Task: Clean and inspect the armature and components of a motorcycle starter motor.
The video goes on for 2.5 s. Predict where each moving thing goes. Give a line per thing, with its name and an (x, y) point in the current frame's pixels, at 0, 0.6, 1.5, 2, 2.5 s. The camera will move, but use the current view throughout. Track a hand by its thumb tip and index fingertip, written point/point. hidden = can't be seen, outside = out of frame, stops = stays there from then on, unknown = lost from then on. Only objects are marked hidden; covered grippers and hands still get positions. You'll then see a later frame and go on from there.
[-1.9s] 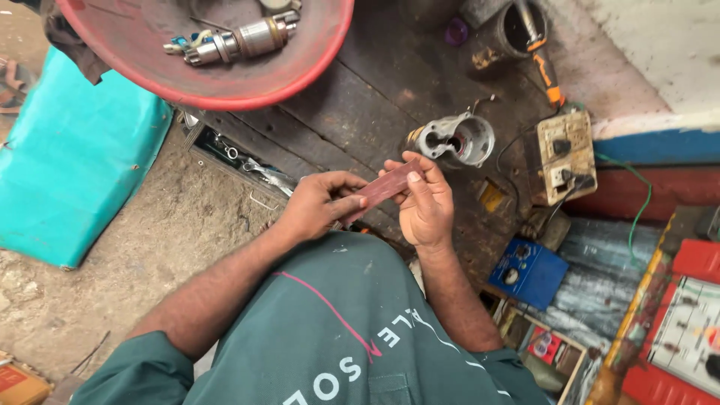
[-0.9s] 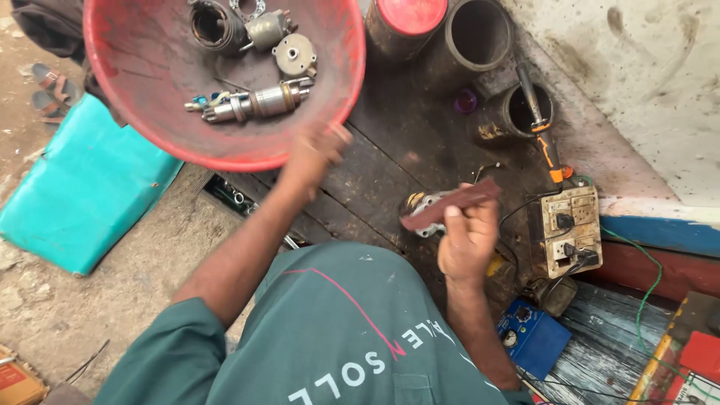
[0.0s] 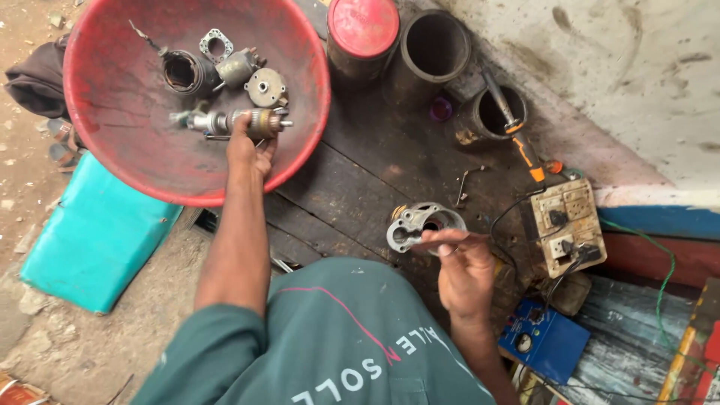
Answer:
starter motor armature with pinion gear: (243, 123) (284, 253) (304, 371) (332, 313) (331, 380)
reddish-brown sandpaper strip: (441, 241) (380, 238) (387, 282) (398, 285) (402, 280)
left hand: (244, 118)/(247, 124) (328, 224)/(318, 174) (358, 237)/(347, 210) (370, 230)/(364, 202) (370, 232)/(364, 200)
right hand: (438, 250)/(442, 235) (386, 243)/(383, 236) (390, 275)/(399, 258) (416, 250)/(410, 245) (391, 279)/(410, 265)

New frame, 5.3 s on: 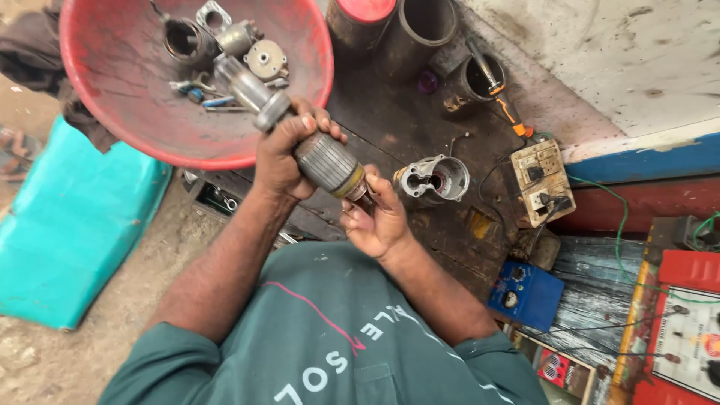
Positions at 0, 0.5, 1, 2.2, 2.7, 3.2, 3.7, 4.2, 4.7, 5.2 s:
starter motor armature with pinion gear: (300, 135) (295, 126) (304, 127) (297, 132) (308, 134) (323, 144) (332, 151) (372, 148) (382, 182) (374, 171)
reddish-brown sandpaper strip: (362, 211) (369, 183) (379, 180) (375, 187) (377, 188) hidden hidden hidden hidden hidden
left hand: (308, 120)/(305, 118) (305, 113)/(304, 113) (322, 111)/(326, 102) (309, 119)/(307, 117) (331, 129)/(323, 123) (348, 139)/(337, 131) (359, 151)/(348, 140) (402, 140)/(392, 130) (410, 176)/(403, 158) (409, 186)/(400, 177)
right hand: (373, 175)/(372, 177) (359, 189)/(371, 173) (371, 178)/(384, 162) (363, 191)/(373, 179) (352, 197)/(373, 167) (354, 198)/(369, 173) (349, 206)/(360, 195) (359, 176)/(366, 162) (344, 239)/(350, 213) (342, 256)/(343, 238)

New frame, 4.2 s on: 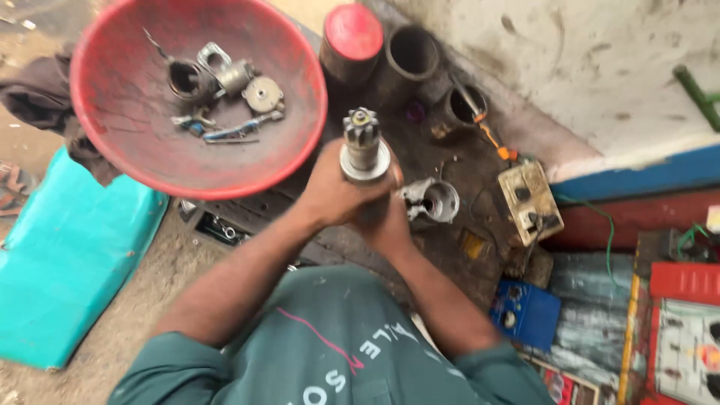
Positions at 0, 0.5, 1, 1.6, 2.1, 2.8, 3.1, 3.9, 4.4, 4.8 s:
starter motor armature with pinion gear: (366, 169) (377, 201) (369, 191) (372, 154) (385, 157) (386, 182) (386, 166) (377, 155) (369, 191) (369, 188)
left hand: (394, 161)/(383, 152) (403, 194)/(395, 178) (402, 202)/(393, 195) (412, 154)/(393, 159) (417, 155)/(407, 155) (418, 174)/(407, 166) (415, 187)/(407, 183) (401, 189)/(398, 183) (395, 185)/(394, 182) (395, 190)/(402, 182)
right hand: (354, 196)/(360, 183) (342, 258)/(346, 232) (340, 274)/(341, 256) (338, 234)/(345, 220) (363, 248)/(358, 241) (348, 236)/(357, 216) (343, 224)/(349, 209) (335, 227)/(345, 210) (341, 252)/(350, 243) (340, 266)/(342, 258)

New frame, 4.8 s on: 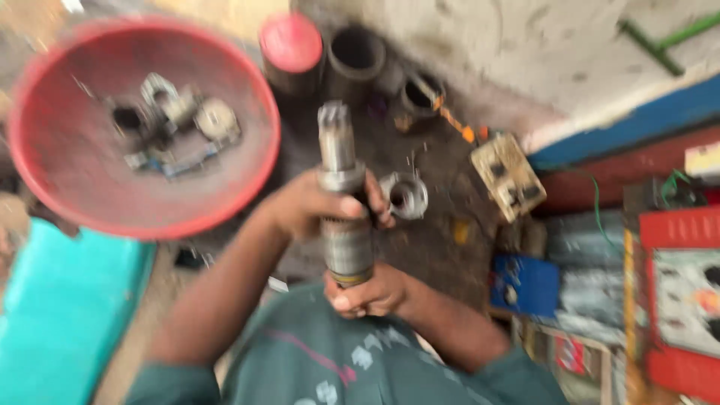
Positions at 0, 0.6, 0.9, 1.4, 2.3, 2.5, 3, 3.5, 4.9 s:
starter motor armature with pinion gear: (343, 199) (346, 208) (353, 206) (351, 199) (351, 170) (344, 192) (354, 187) (348, 171) (364, 220)
left hand: (364, 200)/(371, 191) (369, 229)/(379, 216) (371, 234)/(387, 218) (369, 216)/(379, 202) (382, 199)/(367, 144) (366, 232)/(388, 145) (371, 210)/(393, 153) (381, 205)/(361, 147) (378, 251)/(410, 146)
right hand: (328, 280)/(330, 271) (321, 273)/(329, 264) (327, 288)/(337, 279) (323, 271)/(331, 264) (329, 242)/(333, 219) (333, 289)/(330, 276) (325, 259)/(328, 246) (326, 244)/(329, 233) (343, 309)/(352, 297)

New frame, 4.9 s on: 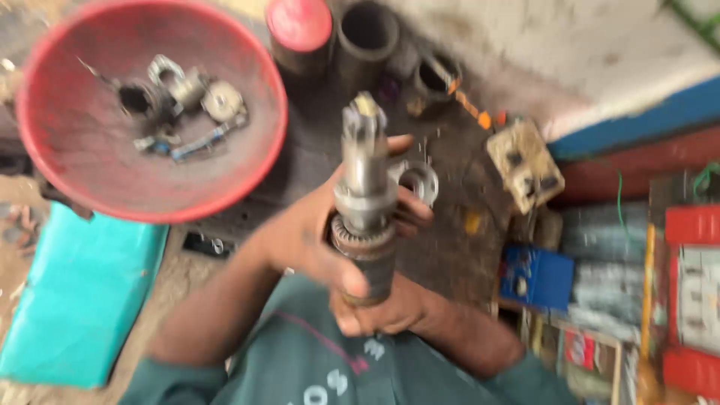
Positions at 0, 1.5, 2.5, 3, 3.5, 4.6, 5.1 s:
starter motor armature with pinion gear: (364, 214) (350, 160) (347, 221) (358, 179) (363, 185) (394, 190) (373, 189)
left hand: (377, 248)/(412, 137) (373, 199)/(380, 132) (373, 233)/(375, 152) (356, 222)/(403, 163) (386, 221)/(401, 176) (394, 228)/(402, 141) (380, 248)/(397, 135)
right hand: (342, 303)/(352, 290) (324, 232)/(331, 225) (319, 289)/(319, 264) (337, 272)/(339, 271) (345, 255)/(351, 251) (354, 274)/(362, 258) (348, 295)/(360, 287)

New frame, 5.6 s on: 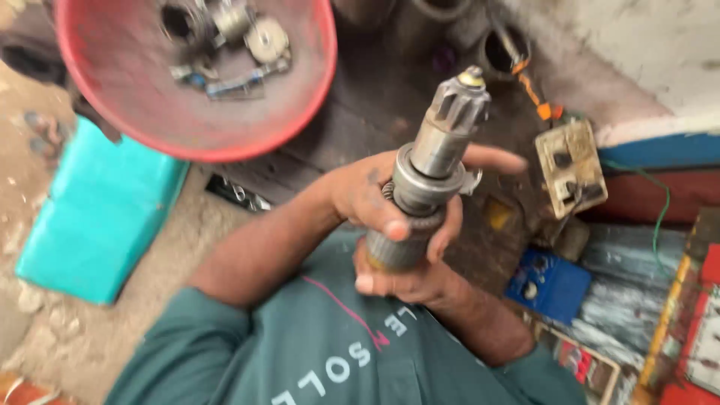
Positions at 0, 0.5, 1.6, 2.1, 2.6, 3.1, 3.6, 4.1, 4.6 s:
starter motor armature with pinion gear: (423, 188) (427, 146) (425, 210) (366, 211) (316, 206) (351, 197) (297, 130) (383, 132) (381, 121)
left hand: (399, 248)/(464, 190) (432, 215)/(484, 109) (461, 179)/(453, 60) (416, 254)/(491, 118) (396, 259)/(442, 161) (384, 260)/(441, 169) (385, 178)/(376, 110) (412, 193)/(410, 144) (424, 186)/(411, 104)
right hand: (366, 289)/(367, 266) (365, 259)/(370, 259) (362, 210)/(380, 168) (341, 295)/(330, 216) (342, 295)/(344, 207) (337, 319)/(312, 225) (316, 225)/(318, 200) (329, 231)/(336, 215) (351, 211)/(350, 192)

